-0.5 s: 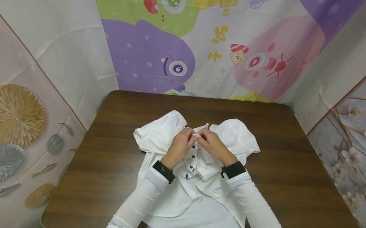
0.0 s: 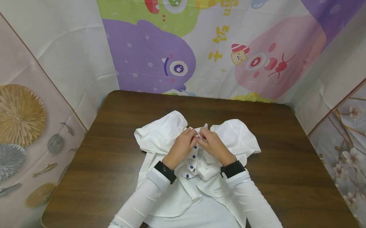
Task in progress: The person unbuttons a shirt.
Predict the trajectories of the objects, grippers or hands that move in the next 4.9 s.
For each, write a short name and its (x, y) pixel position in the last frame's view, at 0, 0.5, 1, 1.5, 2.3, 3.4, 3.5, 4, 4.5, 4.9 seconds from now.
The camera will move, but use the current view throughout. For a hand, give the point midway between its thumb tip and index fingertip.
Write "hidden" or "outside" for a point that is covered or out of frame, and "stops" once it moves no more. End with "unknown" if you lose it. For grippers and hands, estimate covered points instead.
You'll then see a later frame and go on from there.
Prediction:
white button-up shirt: (193, 170) (193, 171) (193, 171) (192, 171) (193, 170) (193, 168) (193, 166) (194, 155) stops
left hand: (194, 136) (192, 137) (188, 144) (185, 147) (190, 129) (179, 125) (180, 118) (181, 89) (185, 113) (184, 129)
right hand: (199, 138) (199, 139) (202, 146) (200, 155) (200, 129) (211, 125) (213, 122) (215, 94) (200, 119) (197, 135)

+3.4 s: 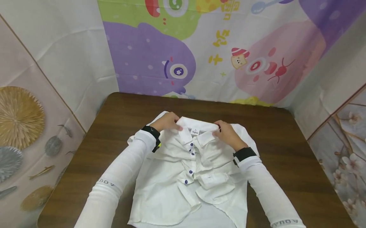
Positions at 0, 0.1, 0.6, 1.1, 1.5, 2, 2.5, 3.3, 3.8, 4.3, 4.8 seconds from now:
white button-up shirt: (192, 171) (192, 170) (193, 158) (194, 156) (193, 157) (194, 157) (194, 158) (196, 159) (195, 159) (194, 160) (192, 160)
left hand: (179, 127) (179, 121) (181, 92) (185, 116) (184, 131) (183, 128) (192, 137) (201, 131) (195, 135) (169, 131) (164, 127)
right hand: (211, 129) (212, 125) (215, 97) (200, 122) (196, 138) (199, 134) (207, 145) (221, 173) (200, 214) (191, 191) (182, 212)

